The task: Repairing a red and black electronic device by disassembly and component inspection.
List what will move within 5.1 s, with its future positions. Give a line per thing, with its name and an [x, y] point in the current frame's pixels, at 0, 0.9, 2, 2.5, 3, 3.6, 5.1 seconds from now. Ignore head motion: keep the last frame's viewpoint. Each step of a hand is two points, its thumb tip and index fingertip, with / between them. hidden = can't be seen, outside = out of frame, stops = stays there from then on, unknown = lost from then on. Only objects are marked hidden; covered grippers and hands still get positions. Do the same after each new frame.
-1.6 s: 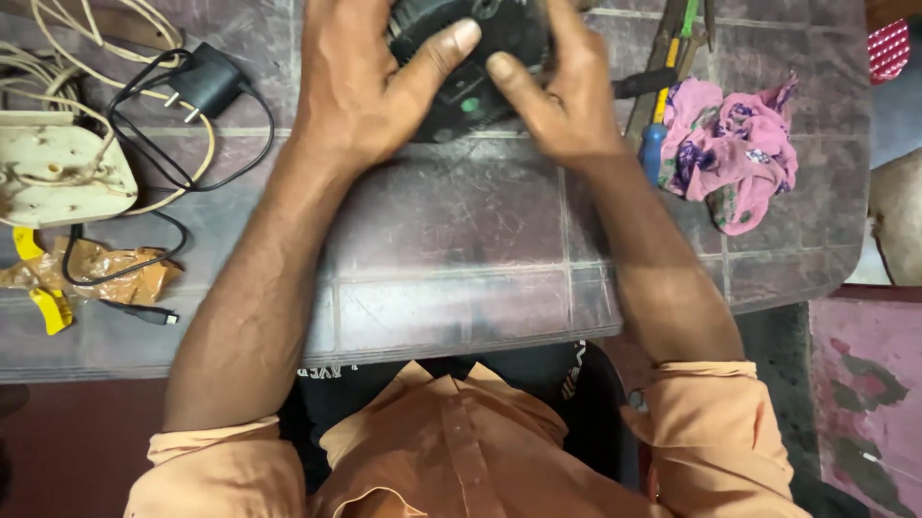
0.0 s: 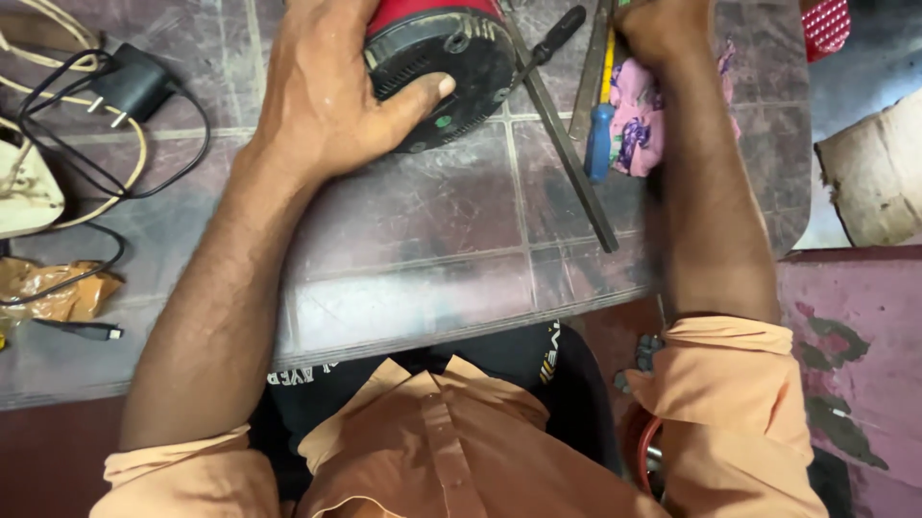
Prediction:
red and black rechargeable lantern: [425, 43] [441, 3] [444, 25] [432, 26] [440, 31] [437, 31] [461, 26]
green-handled screwdriver: [624, 4] [736, 43] [532, 152] [538, 117] [516, 82] [499, 88] hidden
left hand: [431, 89]/outside [450, 77]/outside [465, 64]/outside [465, 57]/outside [469, 61]/outside [473, 61]/outside [472, 83]/outside
right hand: [621, 18]/[641, 11] [776, 24]/[823, 5] [529, 163]/[542, 181] [541, 129]/[545, 126] [505, 93]/[505, 78] [499, 92]/[502, 58] [510, 74]/[502, 44]

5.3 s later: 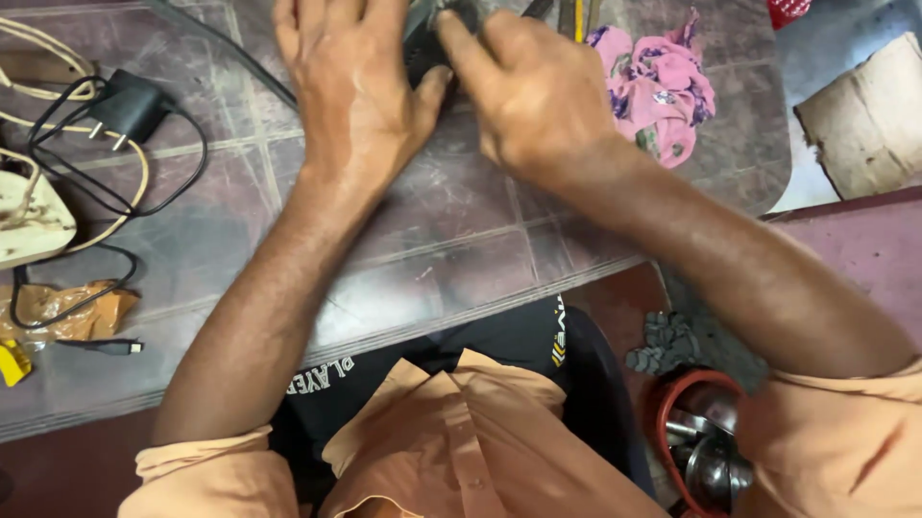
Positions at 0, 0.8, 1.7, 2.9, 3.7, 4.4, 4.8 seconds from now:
red and black rechargeable lantern: [419, 21] [407, 13] [404, 11] [412, 19] [412, 22] outside outside
right hand: [477, 70]/[462, 22] [510, 74]/[514, 96] [490, 70]/[489, 77] [509, 64]/[503, 53] [495, 65]/[494, 37] [490, 70]/[490, 59] [490, 68]/[491, 57]

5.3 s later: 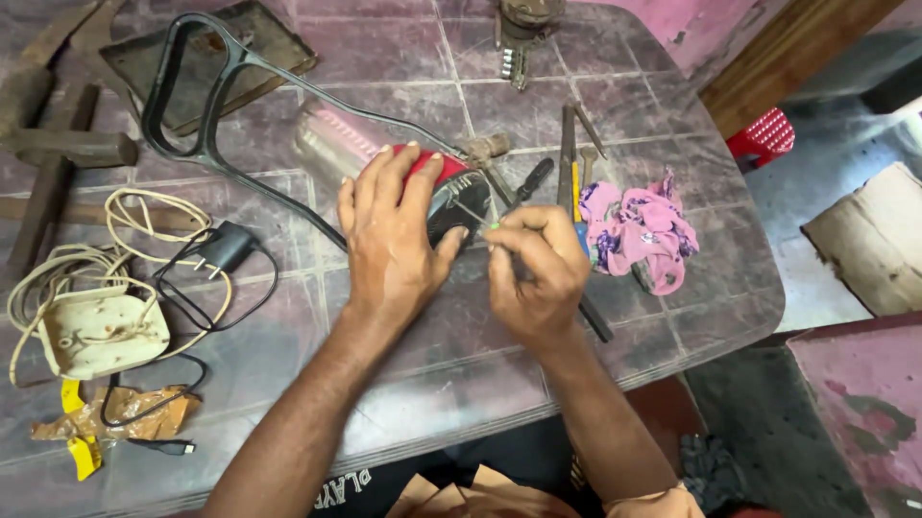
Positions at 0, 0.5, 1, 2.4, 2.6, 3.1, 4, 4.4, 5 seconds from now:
red and black rechargeable lantern: [389, 165] [387, 166] [386, 166] [391, 170] [390, 182] [393, 186] [409, 181] [406, 181] [407, 169]
green-handled screwdriver: [494, 227] [498, 227] [496, 231] [500, 225] [498, 227] [496, 232] [509, 279] [484, 288] [460, 248]
left hand: [461, 236]/[436, 159] [461, 235]/[435, 158] [461, 236]/[432, 159] [439, 225]/[443, 169] [411, 198]/[433, 170] [429, 213]/[431, 175] [465, 268]/[430, 156] [456, 253]/[430, 156] [456, 242]/[397, 141]
right hand: [495, 238]/[497, 223] [501, 230]/[508, 215] [496, 233]/[504, 222] [510, 224]/[508, 215] [502, 227]/[506, 212] [500, 236]/[499, 220] [518, 285]/[519, 280] [491, 291]/[492, 283] [456, 249]/[453, 241]

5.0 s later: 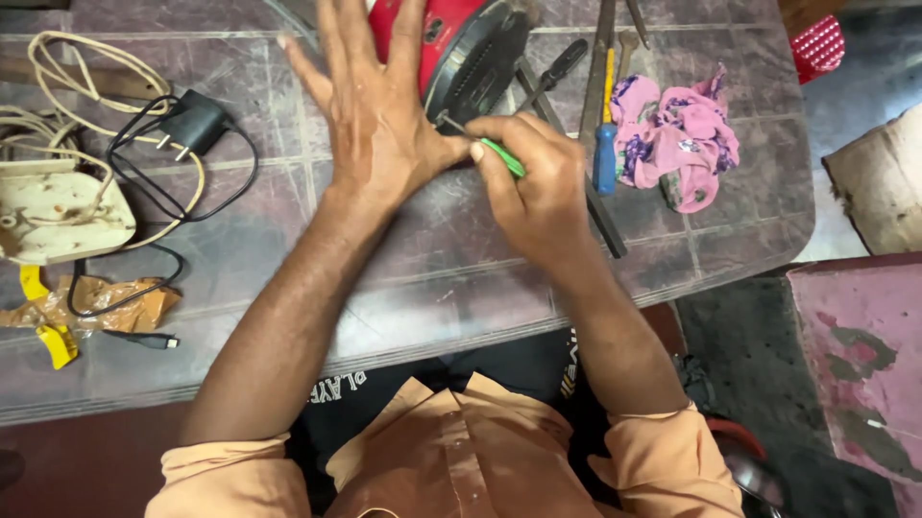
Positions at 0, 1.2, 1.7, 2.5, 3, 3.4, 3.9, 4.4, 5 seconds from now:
red and black rechargeable lantern: [425, 32] [444, 42] [458, 30] [423, 37] [419, 43] [421, 44] [415, 45] [425, 42] [417, 30]
green-handled screwdriver: [487, 144] [562, 131] [562, 118] [551, 135] [542, 121] [540, 128] [534, 116] [532, 112] [538, 119]
left hand: [477, 139]/outside [497, 126]/[505, 48] [497, 125]/[512, 52] [485, 133]/[491, 36] [479, 132]/[482, 45] [481, 135]/[485, 46] [494, 120]/[507, 74] [498, 107]/[499, 41] [506, 108]/[511, 71]
right hand: [482, 144]/[479, 134] [555, 126]/[549, 108] [554, 114]/[559, 109] [570, 129]/[573, 124] [541, 123]/[554, 118] [535, 123]/[547, 128] [528, 125]/[540, 116] [537, 111]/[512, 118] [534, 139]/[524, 78]

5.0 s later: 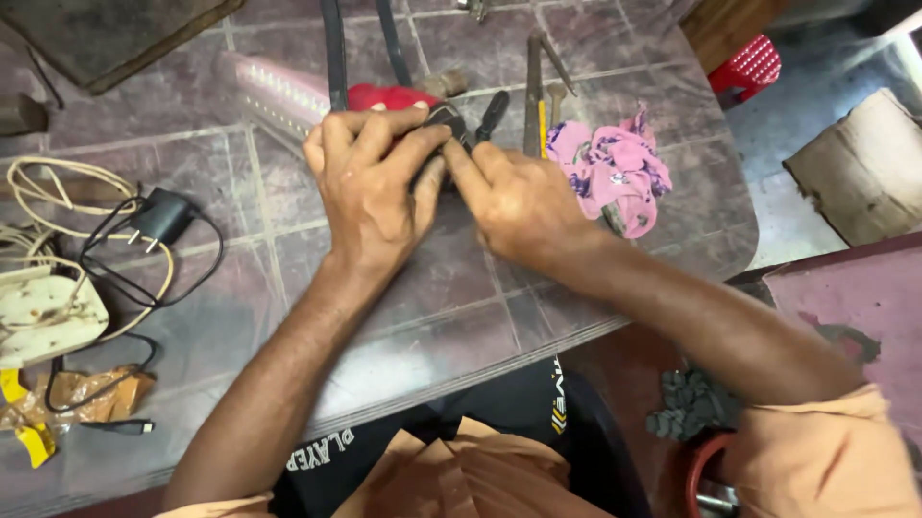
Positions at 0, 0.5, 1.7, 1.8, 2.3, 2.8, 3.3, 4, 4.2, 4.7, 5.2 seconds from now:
left hand: [442, 163]/[439, 133] [442, 165]/[437, 124] [444, 168]/[437, 138] [444, 168]/[437, 140] [444, 165]/[428, 118] [445, 174]/[389, 100] [453, 199]/[401, 109] [466, 216]/[406, 112] [475, 226]/[405, 108] [476, 238]/[405, 108] [475, 236]/[404, 110]
right hand: [473, 186]/[453, 137] [477, 167]/[488, 180] [486, 185]/[493, 175] [485, 185]/[487, 180] [486, 183]/[494, 187] [481, 176]/[492, 174] [482, 172]/[497, 158] [495, 164]/[497, 176] [484, 180]/[479, 179] [480, 179]/[473, 177] [477, 177]/[474, 162]

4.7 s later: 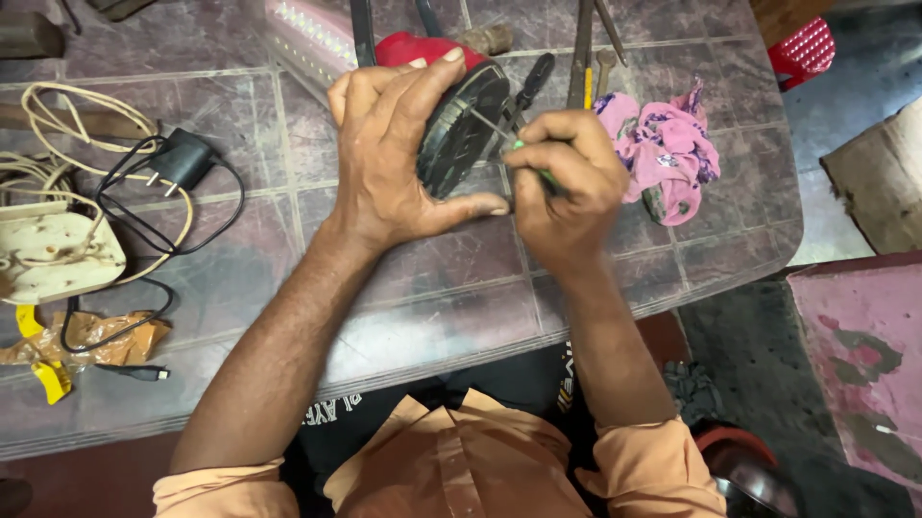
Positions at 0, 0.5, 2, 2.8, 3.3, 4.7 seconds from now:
red and black rechargeable lantern: [389, 66] [385, 64] [385, 65] [388, 63] [390, 68] [370, 88]
green-handled screwdriver: [519, 145] [526, 147] [524, 141] [533, 150] [527, 148] [493, 108]
left hand: [511, 213]/[450, 55] [511, 210]/[450, 58] [511, 210]/[455, 62] [514, 209]/[461, 65] [511, 210]/[463, 69] [425, 88]/[401, 39]
right hand: [524, 147]/[516, 144] [520, 144]/[520, 127] [533, 137]/[533, 134] [531, 142]/[534, 137] [522, 149]/[531, 131] [488, 111]/[459, 110]

